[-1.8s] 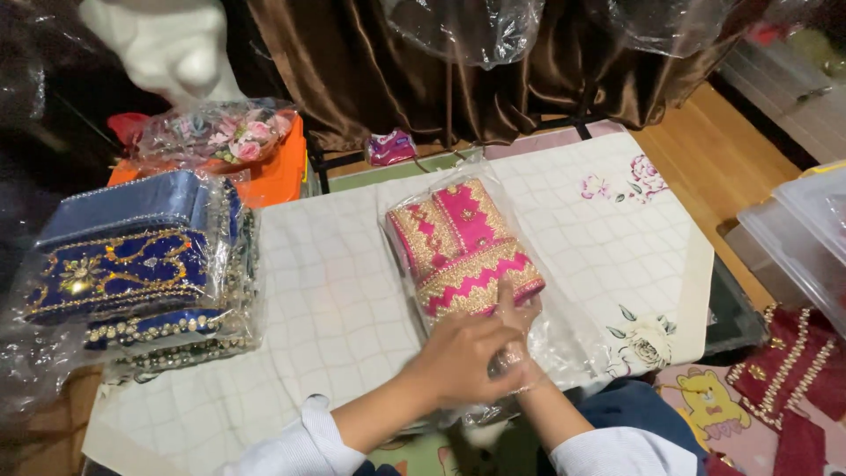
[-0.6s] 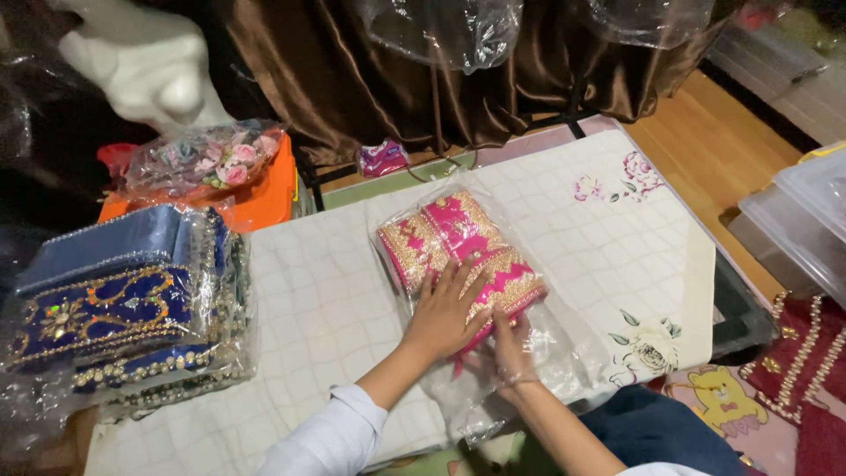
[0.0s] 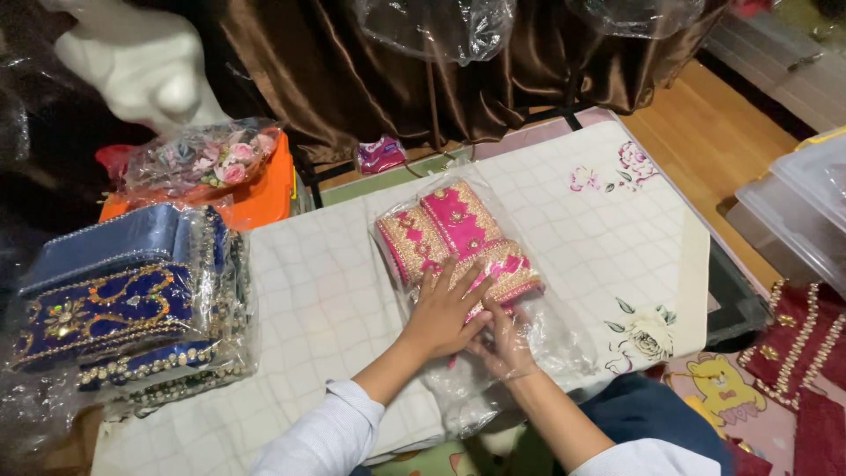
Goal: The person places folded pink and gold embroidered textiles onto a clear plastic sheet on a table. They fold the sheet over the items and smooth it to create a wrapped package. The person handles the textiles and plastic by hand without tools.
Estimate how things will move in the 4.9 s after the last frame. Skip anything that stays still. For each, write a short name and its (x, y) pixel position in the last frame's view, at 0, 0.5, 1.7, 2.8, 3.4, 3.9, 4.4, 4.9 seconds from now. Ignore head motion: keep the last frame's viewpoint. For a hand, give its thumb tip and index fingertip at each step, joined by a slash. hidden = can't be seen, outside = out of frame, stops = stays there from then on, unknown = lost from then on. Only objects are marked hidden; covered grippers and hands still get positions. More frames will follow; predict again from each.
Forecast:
left hand: (491, 317)/(492, 279) (491, 319)/(493, 283) (490, 319)/(503, 289) (485, 322)/(502, 294) (475, 352)/(499, 293) (469, 356)/(497, 297) (486, 357)/(497, 299) (486, 357)/(497, 299)
right hand: (486, 297)/(514, 308) (491, 296)/(513, 315) (490, 316)/(476, 312) (505, 305)/(504, 284) (480, 362)/(485, 340) (485, 393)/(474, 356) (484, 409)/(482, 405) (476, 430)/(474, 403)

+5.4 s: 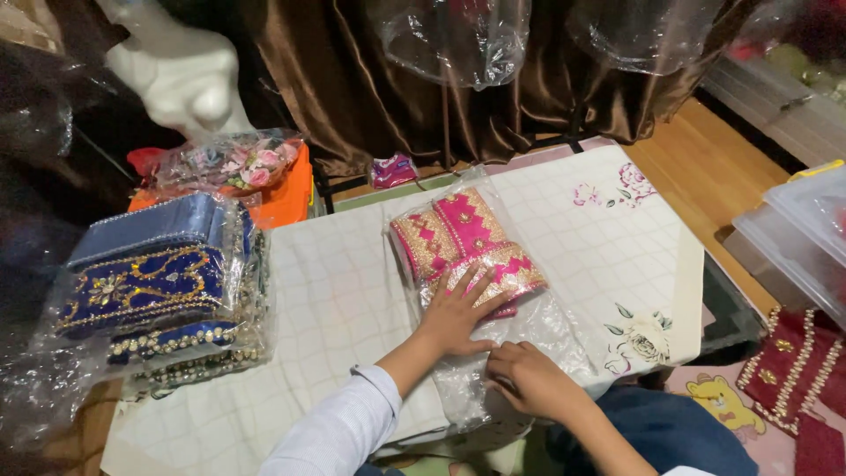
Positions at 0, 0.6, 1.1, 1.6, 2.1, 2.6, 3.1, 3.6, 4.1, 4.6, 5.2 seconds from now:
folded pink and gold embroidered textiles: (465, 253) (463, 257) (468, 250) (472, 254) (475, 250) (480, 249) (473, 246) (467, 250) (475, 245) (494, 254) (474, 272)
clear plastic bag: (486, 300) (485, 305) (486, 296) (490, 299) (495, 296) (498, 293) (487, 291) (483, 292) (491, 289) (524, 282) (505, 303)
left hand: (493, 345)/(509, 291) (498, 340)/(507, 290) (493, 335)/(508, 288) (496, 342)/(507, 293) (496, 334)/(509, 293) (495, 310)/(510, 288) (484, 297)/(483, 282) (477, 293)/(431, 266) (485, 282)/(433, 262) (462, 275)/(452, 278) (434, 308)/(447, 326)
right hand: (493, 385)/(495, 378) (491, 401)/(490, 395) (496, 371)/(486, 360) (518, 345)/(533, 311) (514, 340)/(527, 312) (524, 335)/(523, 322) (510, 272)/(544, 267) (499, 268)/(523, 287) (520, 244)/(523, 248) (464, 250)/(469, 247) (465, 334)/(457, 313)

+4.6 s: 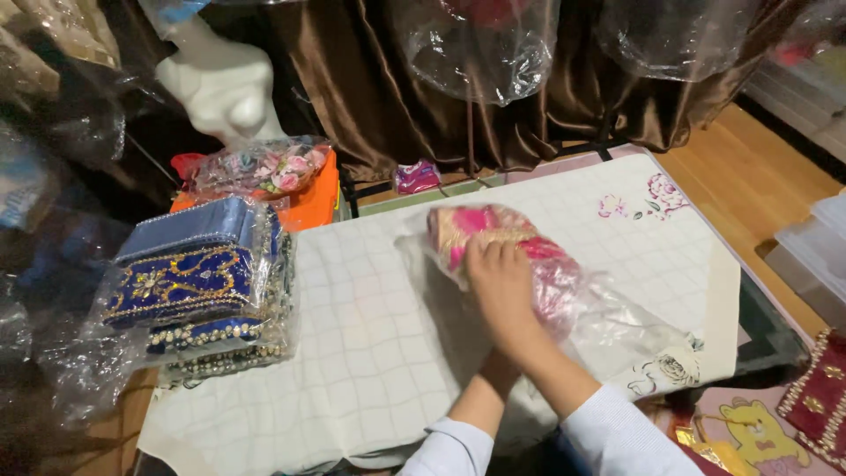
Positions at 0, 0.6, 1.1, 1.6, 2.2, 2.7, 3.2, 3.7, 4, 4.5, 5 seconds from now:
folded pink and gold embroidered textiles: (505, 259) (485, 278) (487, 280) (491, 273) (485, 268) (486, 268) (488, 269) (485, 264) (486, 261) (479, 242) (478, 243)
clear plastic bag: (535, 288) (516, 310) (507, 311) (508, 307) (503, 300) (506, 303) (509, 299) (508, 297) (506, 294) (498, 281) (497, 284)
left hand: (473, 280)/(464, 283) (443, 313)/(457, 331) (483, 324)/(447, 302) (523, 331)/(517, 299) (520, 317)/(513, 288) (527, 333)/(511, 286) (523, 327)/(514, 287) (497, 325)/(449, 296) (488, 304)/(451, 271) (506, 321)/(508, 308) (532, 336)/(503, 302)
right hand: (474, 256)/(479, 253) (474, 340)/(466, 318) (508, 386)/(514, 343) (576, 378)/(586, 361) (571, 384)/(567, 379) (554, 377)/(557, 363) (540, 366)/(530, 363) (529, 348)/(522, 340) (515, 331)/(506, 325) (489, 377)/(496, 359) (531, 379)/(504, 366)

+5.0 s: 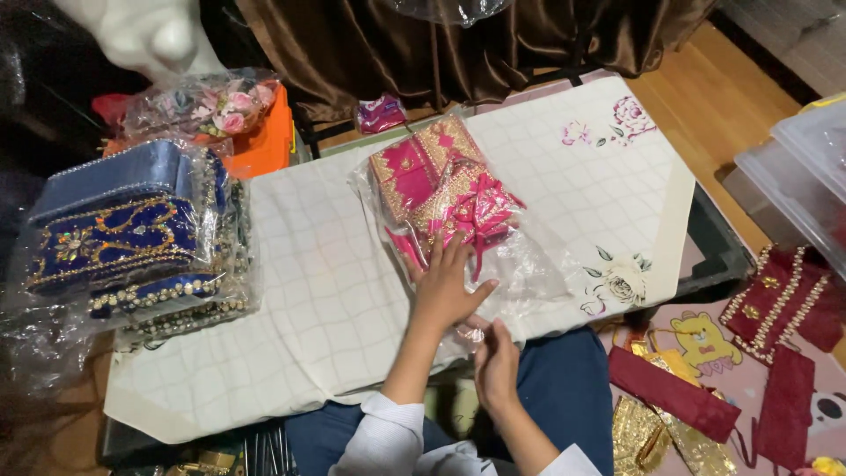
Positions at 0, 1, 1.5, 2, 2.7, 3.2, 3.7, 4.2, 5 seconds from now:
left hand: (497, 284)/(469, 252) (504, 286)/(483, 262) (519, 321)/(509, 311) (526, 312)/(519, 306) (510, 307)/(517, 303) (511, 307)/(519, 306) (505, 309)/(512, 303) (503, 307)/(509, 304) (502, 308)/(506, 306)
right hand: (495, 325)/(471, 314) (543, 304)/(543, 305) (536, 313)/(538, 315) (536, 319)/(539, 316) (517, 307)/(524, 297) (525, 303)/(530, 299) (549, 302)/(554, 300) (565, 299)/(571, 297) (527, 353)/(528, 349)

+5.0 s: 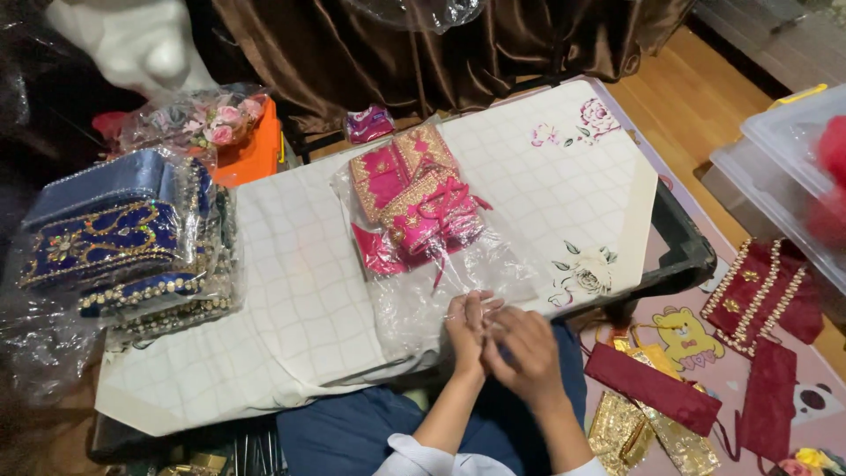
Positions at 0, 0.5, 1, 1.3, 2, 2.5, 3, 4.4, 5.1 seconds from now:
folded pink and gold embroidered textiles: (415, 200) (415, 200) (415, 200) (415, 200) (415, 200) (409, 206) (408, 211) (426, 221) (430, 224)
clear plastic bag: (431, 243) (428, 245) (426, 245) (420, 246) (413, 233) (412, 231) (405, 217) (416, 225) (416, 225)
left hand: (475, 299)/(479, 297) (473, 307)/(479, 305) (468, 328)/(478, 330) (374, 322)/(397, 290) (383, 295)/(395, 265) (372, 295)/(373, 272) (375, 296)/(375, 275) (365, 262)/(370, 257) (361, 260)/(363, 261)
right hand: (490, 336)/(491, 331) (497, 321)/(490, 306) (454, 287)/(438, 266) (452, 287)/(438, 265) (455, 272)/(448, 265) (480, 313)/(470, 257) (488, 230)/(475, 228) (498, 228)/(499, 220) (495, 221)/(482, 215)

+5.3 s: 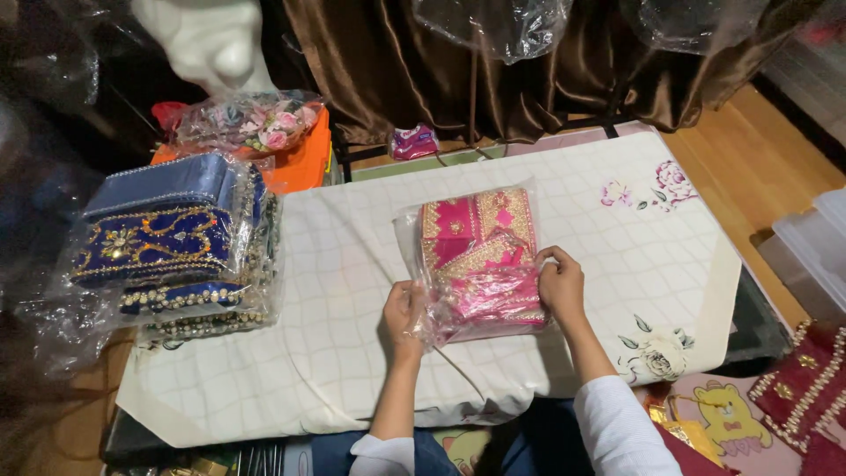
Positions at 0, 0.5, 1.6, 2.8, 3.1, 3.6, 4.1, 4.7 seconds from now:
left hand: (416, 289)/(421, 291) (418, 287)/(419, 290) (495, 272)/(497, 283) (501, 284)/(488, 270) (497, 283)/(480, 255) (498, 285)/(489, 264) (496, 283)/(491, 267) (488, 287)/(494, 265)
right hand: (553, 271)/(535, 264) (500, 286)/(529, 266) (528, 270)/(531, 249) (499, 269)/(497, 257) (499, 264)/(499, 256) (493, 263)/(503, 247) (495, 270)/(501, 254) (503, 299)/(502, 257)

